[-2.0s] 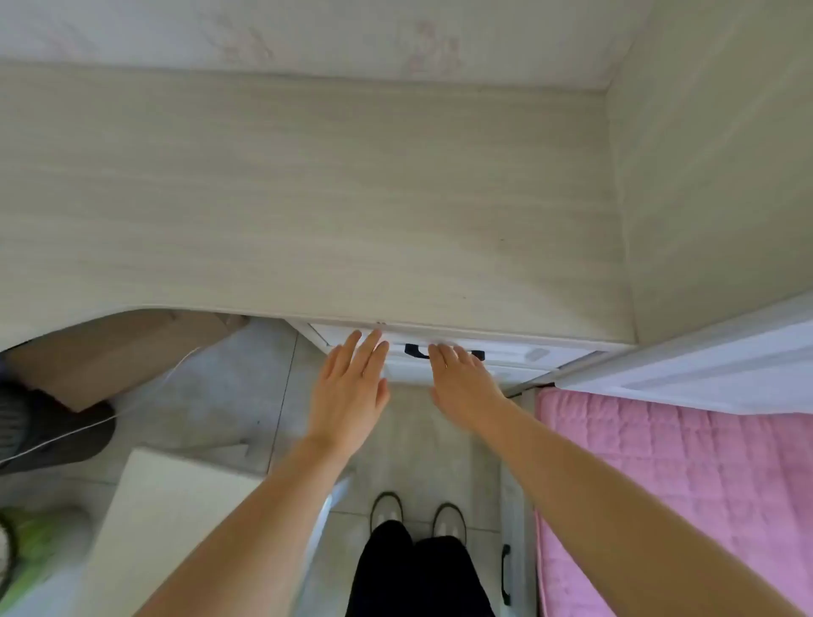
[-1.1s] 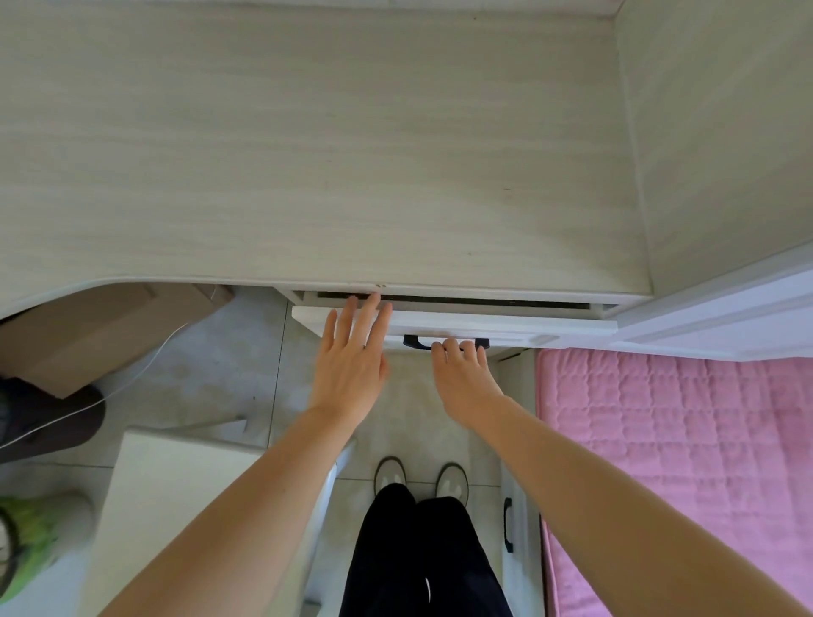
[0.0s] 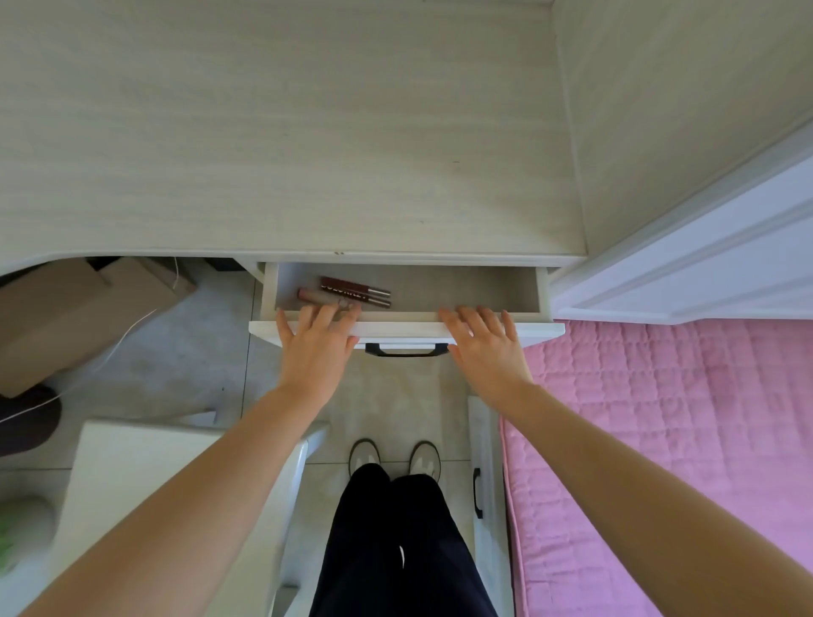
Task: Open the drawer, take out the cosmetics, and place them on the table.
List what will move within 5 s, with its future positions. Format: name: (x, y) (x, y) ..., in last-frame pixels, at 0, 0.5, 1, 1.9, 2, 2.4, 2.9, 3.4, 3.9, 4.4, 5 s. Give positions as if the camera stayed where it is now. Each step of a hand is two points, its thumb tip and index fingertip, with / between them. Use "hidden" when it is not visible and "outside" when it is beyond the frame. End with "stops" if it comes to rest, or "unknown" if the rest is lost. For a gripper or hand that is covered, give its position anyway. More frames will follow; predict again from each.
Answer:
white drawer with black handle: (406, 303) (408, 332) (410, 361) (408, 375) stops
round silver compact with ring: hidden (346, 315) (346, 315) (346, 315) (346, 315) (346, 315) (352, 319) (340, 343) (343, 385) (345, 394) (285, 215)
blue and gold ornate compact: hidden (398, 338) (398, 338) (398, 338) (398, 338) (398, 338) (394, 335) (396, 347) (443, 385) (464, 393) (388, 203)
left hand: (350, 338)/(352, 305) (341, 422)/(343, 387) (334, 496)/(338, 457) (343, 407)/(343, 402) (342, 381)/(342, 375) (342, 332)/(327, 305) (357, 340)/(350, 297) (357, 360)/(337, 315) (378, 392)/(335, 349) (384, 393)/(330, 346) (337, 244)/(277, 174)
right hand: (458, 345)/(447, 308) (484, 428)/(454, 393) (464, 472)/(445, 436) (449, 420)/(441, 406) (439, 397)/(432, 383) (396, 343)/(404, 316) (396, 361)/(390, 309) (401, 369)/(392, 319) (429, 401)/(431, 345) (437, 404)/(439, 332) (375, 254)/(386, 180)

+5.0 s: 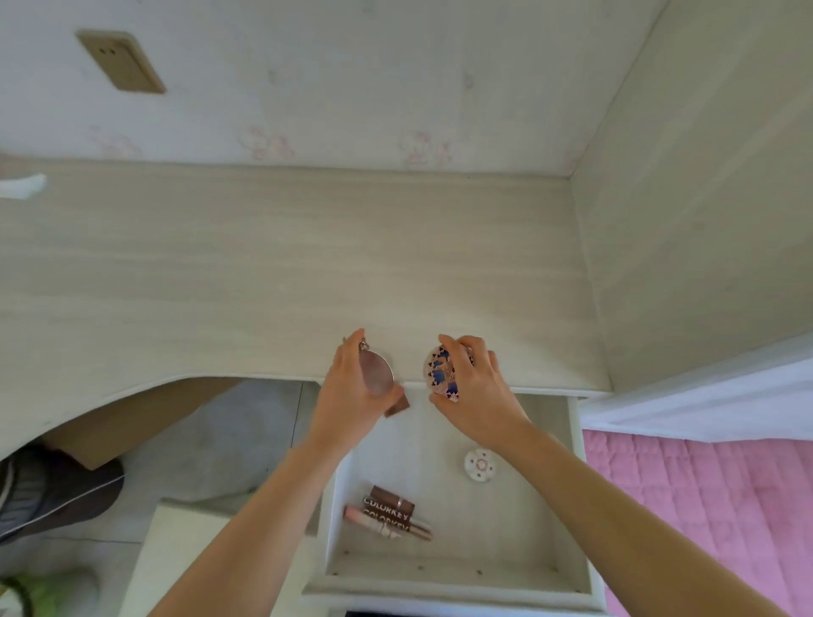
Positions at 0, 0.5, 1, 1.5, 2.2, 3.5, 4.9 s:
round silver compact with ring: (372, 371) (368, 298) (374, 304) (371, 302) (376, 252) stops
blue and gold ornate compact: (448, 370) (428, 307) (420, 306) (422, 304) (414, 255) stops
left hand: (404, 385)/(362, 330) (380, 321)/(375, 271) (385, 327)/(386, 292) (371, 334)/(379, 301) (374, 287)/(381, 251) (399, 426)/(402, 399) (400, 423)/(385, 402)
right hand: (433, 392)/(443, 335) (413, 327)/(430, 278) (411, 327)/(419, 281) (427, 340)/(415, 309) (425, 282)/(407, 251) (460, 433)/(451, 396) (484, 494)/(463, 456)

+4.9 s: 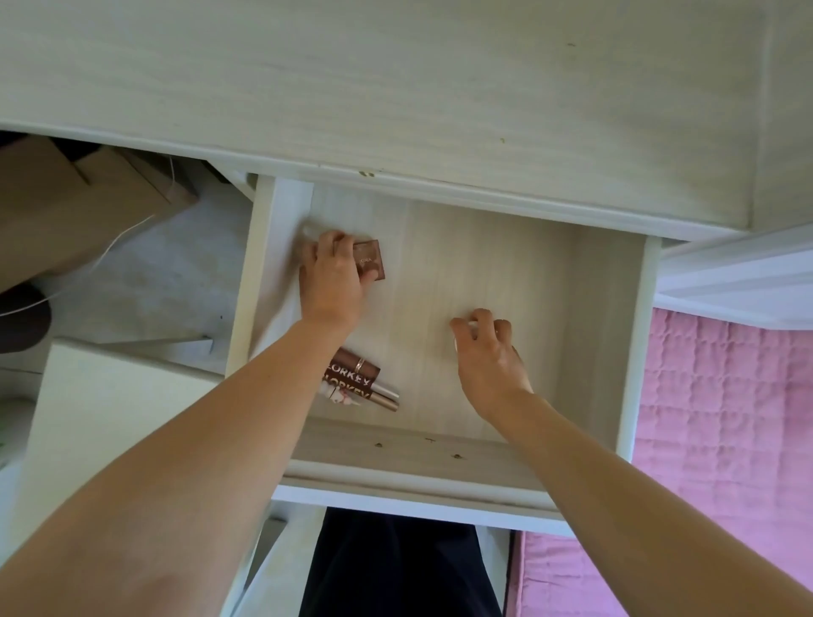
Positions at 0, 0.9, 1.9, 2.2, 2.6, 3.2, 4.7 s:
square brown eyeshadow palette: (363, 261) (361, 267) (348, 60) (347, 50) (340, 34) outside hidden
small white patterned jar: (470, 337) (459, 319) (412, 57) (412, 53) (415, 34) outside hidden
short brown lipstick: (358, 364) (358, 364) (358, 364) (358, 364) (358, 364) (358, 364) (359, 342)
left hand: (372, 269)/(350, 238) (381, 261)/(353, 215) (340, 13)/outside (334, 21)/outside (352, 80)/(346, 10) (330, 66)/outside (344, 339)/(348, 331)
right hand: (479, 372)/(458, 322) (433, 339)/(444, 275) (398, 67)/outside (396, 79)/outside (422, 82)/outside (429, 81)/outside (374, 382)/(394, 371)

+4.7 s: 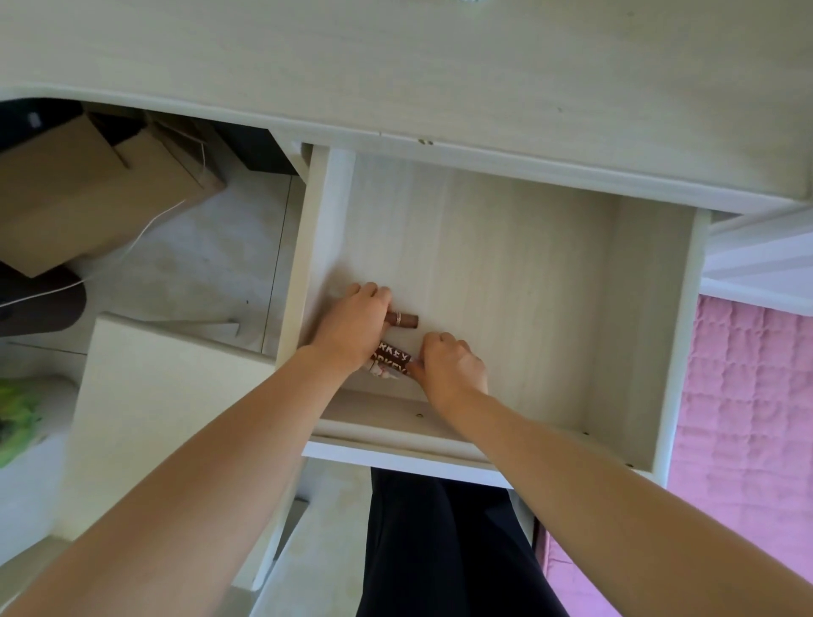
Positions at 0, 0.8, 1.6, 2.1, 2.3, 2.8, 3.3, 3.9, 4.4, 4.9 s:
short brown lipstick: (396, 318) (382, 317) (378, 346) (376, 362) (380, 350) (402, 359) (475, 302) (554, 35) outside outside
peach pink lip gloss: (377, 370) (377, 370) (375, 378) (382, 371) (392, 353) (424, 354) (498, 268) (587, 11) outside outside
slim red-brown Colorkey lip tint: (401, 356) (434, 346) (413, 336) (416, 323) (456, 324) (522, 332) (641, 260) outside outside outside
slim brown Colorkey lip tint: (393, 364) (393, 364) (399, 346) (411, 330) (455, 333) (518, 359) (629, 298) outside outside outside
left hand: (383, 315)/(386, 307) (400, 328)/(388, 324) (362, 357)/(360, 360) (352, 354)/(358, 356) (376, 351)/(370, 351) (430, 351)/(433, 364) (522, 267)/(540, 304) outside outside outside
right hand: (411, 356)/(430, 347) (452, 356)/(451, 353) (421, 350)/(430, 335) (418, 335)/(431, 325) (454, 340)/(467, 343) (519, 366)/(514, 357) (631, 314)/(619, 302) (685, 22)/outside outside outside

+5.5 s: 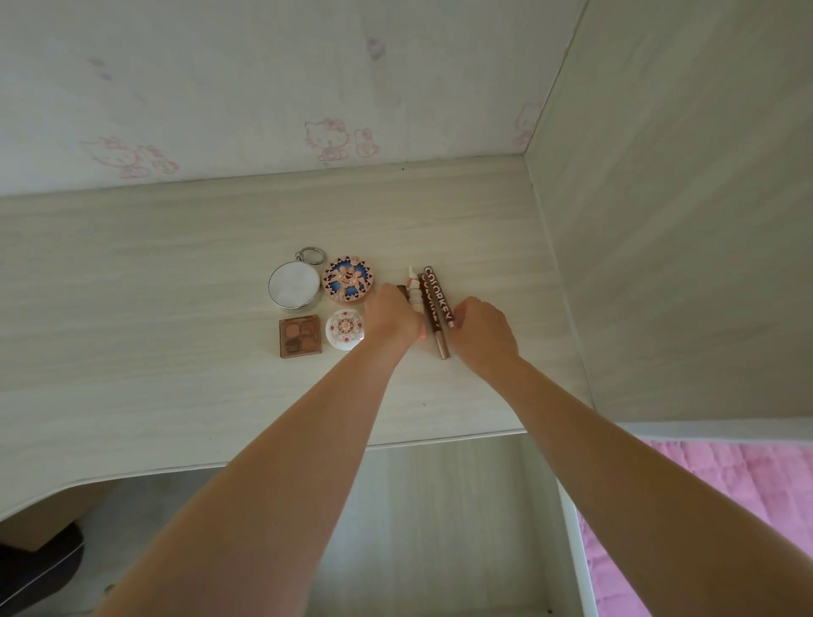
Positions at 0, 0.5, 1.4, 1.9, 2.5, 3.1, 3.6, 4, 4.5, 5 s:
white drawer with black handle: (426, 537) (426, 537) (426, 539) (425, 533) (425, 526) (422, 501) (419, 477) (420, 468) stops
short brown lipstick: (403, 299) (384, 311) stops
left hand: (416, 320)/(408, 314) (419, 361)/(418, 337) outside outside outside (328, 614)/(389, 549) (328, 551)/(382, 491) (348, 505)/(378, 473) (327, 511)/(329, 514) (365, 481)/(362, 478)
right hand: (454, 318)/(457, 315) (489, 387)/(478, 359) outside outside outside/(485, 613) (507, 575)/(477, 540) (500, 507)/(470, 478) (503, 492)/(468, 461) (486, 502)/(485, 515) (468, 466)/(474, 475)

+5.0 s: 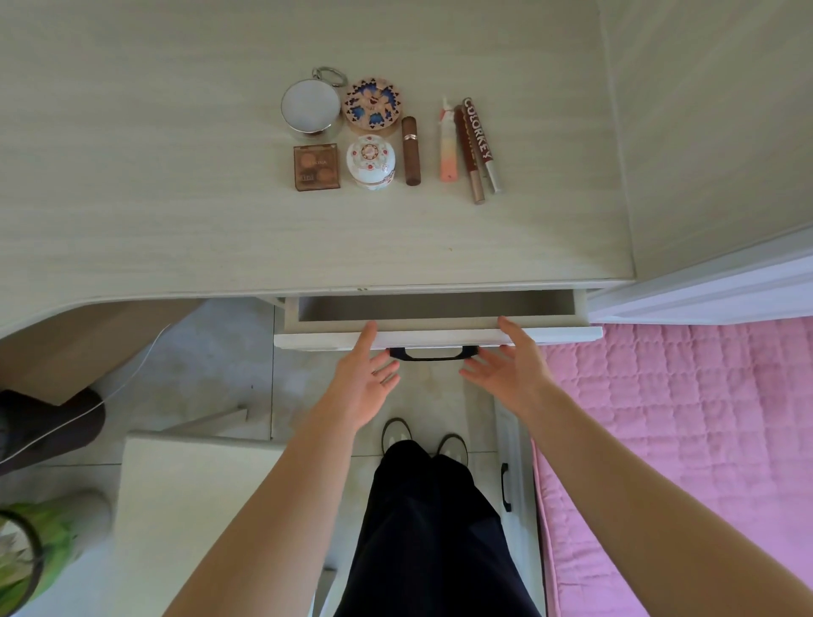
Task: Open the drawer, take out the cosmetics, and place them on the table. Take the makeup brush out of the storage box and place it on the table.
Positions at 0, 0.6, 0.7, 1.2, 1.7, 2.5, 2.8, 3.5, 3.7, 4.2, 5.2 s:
white drawer with black handle: (436, 322) (434, 308) (433, 305) (433, 303) (431, 299) (431, 299) (431, 299) (431, 299) hidden hidden hidden
left hand: (380, 329)/(375, 335) (389, 310)/(367, 321) (389, 306)/(364, 314) (390, 306)/(358, 302) (388, 350)/(383, 330) (508, 577)/(511, 521) outside outside outside outside outside
right hand: (487, 323)/(489, 339) (481, 310)/(478, 312) (479, 314)/(480, 309) (472, 312)/(476, 300) (514, 331)/(513, 316) outside/(605, 575) outside outside outside outside outside

